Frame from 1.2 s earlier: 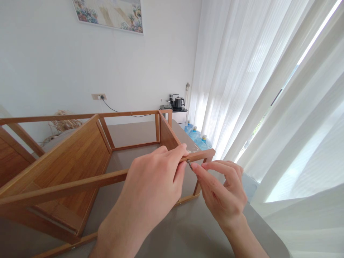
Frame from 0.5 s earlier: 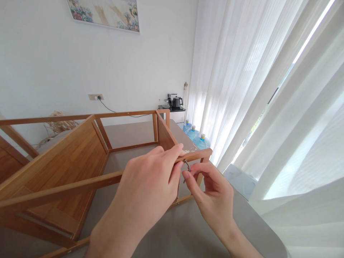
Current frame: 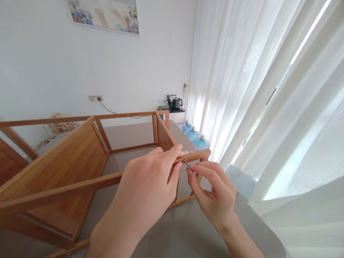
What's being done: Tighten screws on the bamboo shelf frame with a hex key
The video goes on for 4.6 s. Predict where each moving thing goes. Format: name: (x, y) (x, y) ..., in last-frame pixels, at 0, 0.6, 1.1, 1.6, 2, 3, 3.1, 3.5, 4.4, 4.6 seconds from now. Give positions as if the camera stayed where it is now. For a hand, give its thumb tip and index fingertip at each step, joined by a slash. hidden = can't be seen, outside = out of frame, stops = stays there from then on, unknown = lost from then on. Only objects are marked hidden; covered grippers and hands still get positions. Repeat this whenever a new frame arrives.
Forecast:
right hand: (193, 173)/(191, 171) (193, 175)/(189, 170) (192, 174)/(188, 170) (184, 175)/(183, 175) (186, 176)/(185, 177) (200, 170)/(191, 167) (200, 169)/(191, 166) (198, 170)/(190, 165) (184, 175)/(184, 175) (184, 177)/(183, 178)

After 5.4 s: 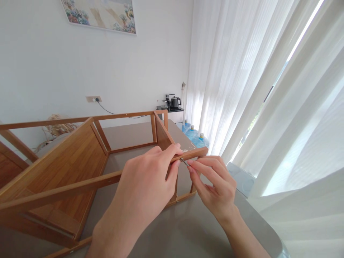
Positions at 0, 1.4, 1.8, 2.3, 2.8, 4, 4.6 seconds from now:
right hand: (195, 168)/(189, 165) (196, 167)/(192, 166) (196, 166)/(191, 164) (195, 166)/(190, 165) (182, 174)/(181, 176) (194, 169)/(187, 166) (193, 169)/(186, 167)

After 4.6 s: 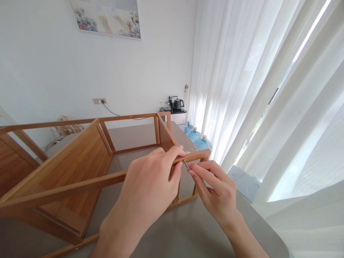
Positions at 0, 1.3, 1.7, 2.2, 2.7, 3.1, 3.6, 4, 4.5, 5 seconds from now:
right hand: (195, 171)/(189, 169) (189, 178)/(185, 176) (193, 173)/(188, 169) (194, 173)/(189, 169) (193, 174)/(187, 172) (183, 176)/(178, 178) (185, 178)/(181, 179) (193, 176)/(188, 174) (197, 172)/(191, 168) (194, 173)/(190, 171)

